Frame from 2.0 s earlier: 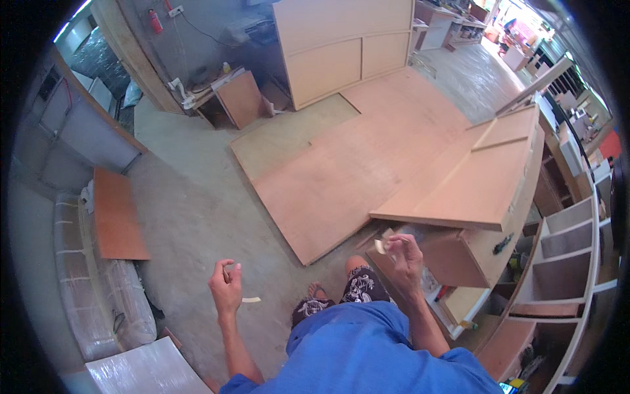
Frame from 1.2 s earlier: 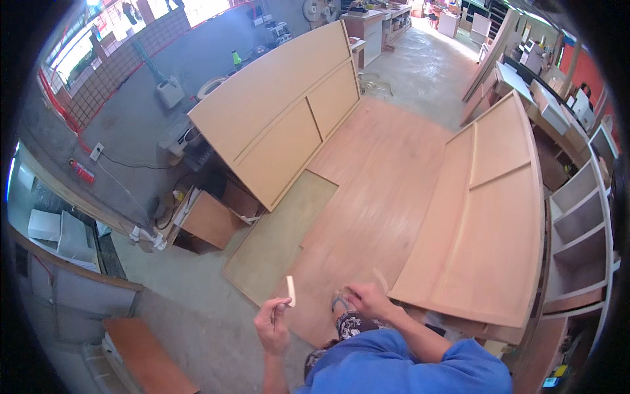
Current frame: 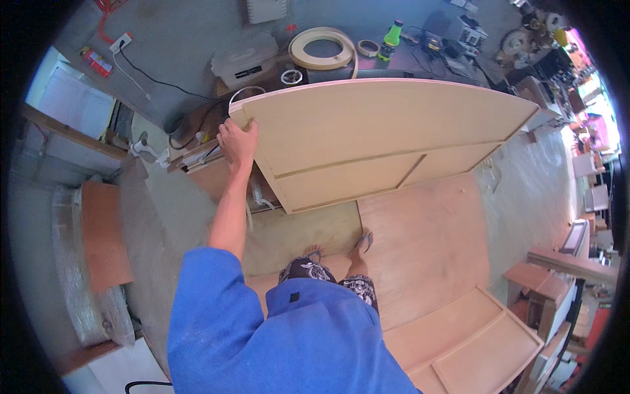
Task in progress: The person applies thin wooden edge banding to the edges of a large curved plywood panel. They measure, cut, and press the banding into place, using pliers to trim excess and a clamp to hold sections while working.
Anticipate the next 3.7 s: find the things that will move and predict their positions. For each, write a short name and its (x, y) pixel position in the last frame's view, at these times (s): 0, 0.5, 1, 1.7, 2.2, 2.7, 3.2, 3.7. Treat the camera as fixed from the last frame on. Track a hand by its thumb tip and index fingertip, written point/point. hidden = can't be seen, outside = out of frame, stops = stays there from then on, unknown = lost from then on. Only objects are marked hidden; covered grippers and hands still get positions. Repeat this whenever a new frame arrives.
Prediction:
long wooden edge banding strip: (249, 217) (245, 194) hidden hidden hidden (198, 174) hidden hidden
short wooden edge banding strip: (401, 319) (451, 282) hidden hidden hidden hidden hidden hidden
left hand: (253, 121)/(232, 123) (241, 129)/(226, 130) (238, 128)/(223, 119) (244, 127)/(233, 105) (246, 126)/(233, 103) (243, 122)/(233, 103) (236, 114)/(230, 106) (238, 123)/(239, 115)
right hand: (377, 340)/(377, 341) (456, 261)/(454, 262) (445, 265)/(444, 267) (424, 263)/(423, 267) (420, 267)/(418, 272) (418, 271)/(416, 275) (424, 264)/(429, 255) (415, 239)/(414, 228)

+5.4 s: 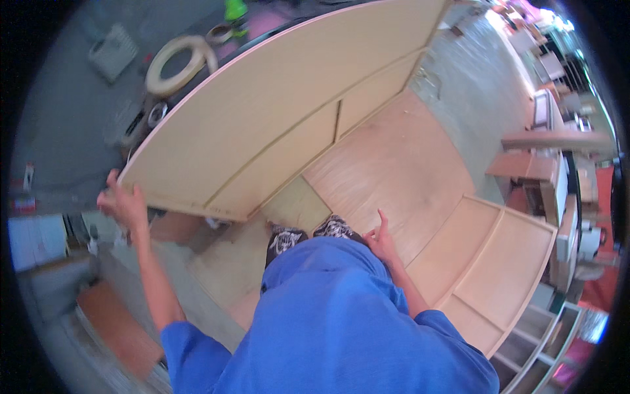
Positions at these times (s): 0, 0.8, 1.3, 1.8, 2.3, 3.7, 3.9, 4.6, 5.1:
long wooden edge banding strip: hidden (420, 147) (467, 68) (487, 51) hidden outside outside outside outside
short wooden edge banding strip: hidden (456, 171) (479, 92) (496, 71) (511, 78) (481, 97) (478, 94) (477, 96) (478, 45)
left hand: (130, 186)/(115, 170) (436, 166)/(433, 161) (478, 88)/(476, 80) (495, 65)/(493, 61) (508, 67)/(506, 65) outside outside outside (480, 43)/(477, 41)
right hand: (366, 233)/(379, 210) (431, 183)/(432, 178) (482, 103)/(477, 100) (497, 77)/(496, 78) (510, 77)/(509, 78) (484, 100)/(485, 100) (481, 97)/(482, 98) (477, 99)/(478, 100) (479, 52)/(477, 53)

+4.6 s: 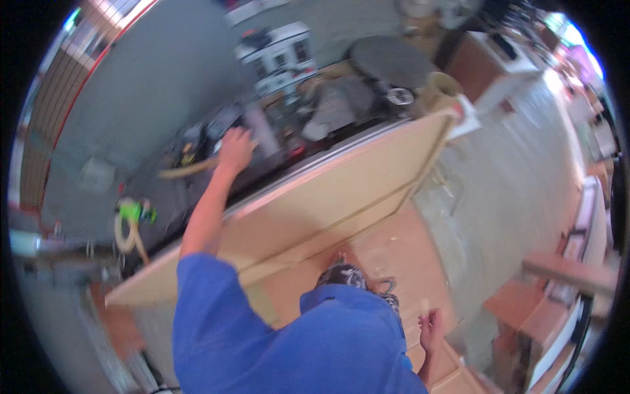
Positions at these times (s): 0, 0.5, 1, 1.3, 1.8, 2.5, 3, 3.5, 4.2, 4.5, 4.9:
long wooden edge banding strip: (191, 168) (217, 169) (217, 169) (217, 169) hidden hidden hidden hidden hidden hidden hidden
short wooden edge banding strip: (425, 310) (432, 278) (513, 300) (517, 316) (486, 331) outside outside outside outside outside hidden
left hand: (248, 145)/(249, 133) (431, 283)/(436, 269) (513, 300)/(513, 297) (517, 316)/(519, 311) (486, 327)/(483, 324) outside outside outside outside outside outside
right hand: (422, 316)/(425, 315) (426, 290)/(427, 286) (505, 318)/(504, 313) (524, 327)/(531, 319) (487, 339)/(488, 338) outside outside outside outside outside outside

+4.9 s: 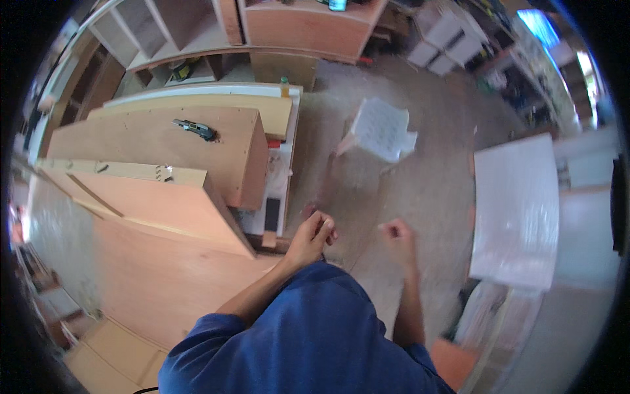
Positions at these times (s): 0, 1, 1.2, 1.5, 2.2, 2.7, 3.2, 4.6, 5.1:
short wooden edge banding strip: hidden hidden (321, 190) (328, 147) (337, 180) (336, 171) (345, 150) (351, 141) (354, 138)
red and black tin snips: (274, 144) (266, 145) (287, 135) (340, 115) (368, 160) (370, 141) (389, 134) (392, 126) (394, 127)
left hand: (329, 220)/(331, 226) (339, 202)/(343, 207) (340, 177)/(333, 183) (340, 134)/(326, 138) (353, 168)/(334, 163) (343, 169)/(333, 166) (353, 150)/(347, 156) (356, 141)/(353, 149) (359, 138)/(356, 146)
right hand: (380, 228)/(385, 233) (271, 153)/(277, 162) (296, 140)/(301, 152) (368, 112)/(384, 118) (390, 195)/(346, 161) (401, 158)/(355, 152) (420, 152)/(373, 149) (420, 144)/(371, 134) (420, 147)/(375, 135)

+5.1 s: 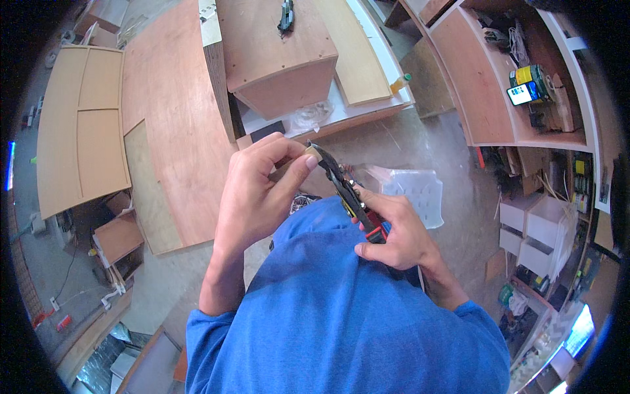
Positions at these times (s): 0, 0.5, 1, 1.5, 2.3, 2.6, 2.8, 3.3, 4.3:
short wooden edge banding strip: (312, 154) (313, 160) (306, 153) (307, 157) (315, 163) (316, 160) (316, 162) (314, 169) (266, 152)
red and black tin snips: (350, 197) (352, 203) (356, 195) (349, 204) (352, 208) (357, 204) (355, 210) (354, 215) (343, 196)
left hand: (311, 159)/(305, 161) (314, 164)/(306, 167) (309, 157)/(305, 163) (307, 161)/(299, 167) (316, 168)/(305, 171) (318, 165)/(310, 171) (318, 167)/(308, 174) (316, 177)/(304, 181) (281, 153)/(276, 133)
right hand: (361, 246)/(348, 182) (361, 246)/(350, 181) (356, 250)/(349, 187) (355, 255)/(344, 188) (356, 251)/(354, 194) (357, 256)/(353, 194) (358, 261)/(350, 197) (356, 256)/(352, 193) (339, 246)/(338, 186)

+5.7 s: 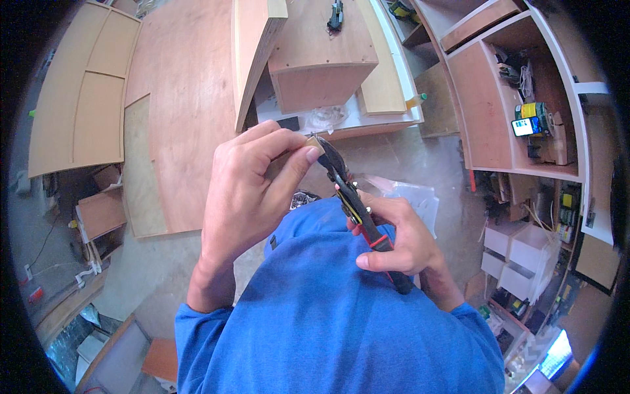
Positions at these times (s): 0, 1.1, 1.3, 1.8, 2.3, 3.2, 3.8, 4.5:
short wooden edge banding strip: (314, 144) (350, 156) (347, 152) (292, 155) (214, 237) (111, 200) (80, 101) (70, 58)
red and black tin snips: (356, 207) (374, 210) (379, 204) (379, 186) (317, 156) (158, 120) (118, 43) (103, 13)
left hand: (312, 150)/(303, 149) (350, 160)/(339, 159) (349, 159)/(338, 159) (311, 154)/(313, 139) (195, 214)/(187, 210) (102, 182)/(101, 183) (81, 96)/(83, 93) (89, 26)/(92, 26)
right hand: (361, 263)/(344, 194) (379, 261)/(370, 202) (379, 257)/(372, 198) (374, 229)/(372, 177) (312, 189)/(308, 164) (149, 137)/(166, 118) (111, 53)/(121, 47) (96, 19)/(107, 14)

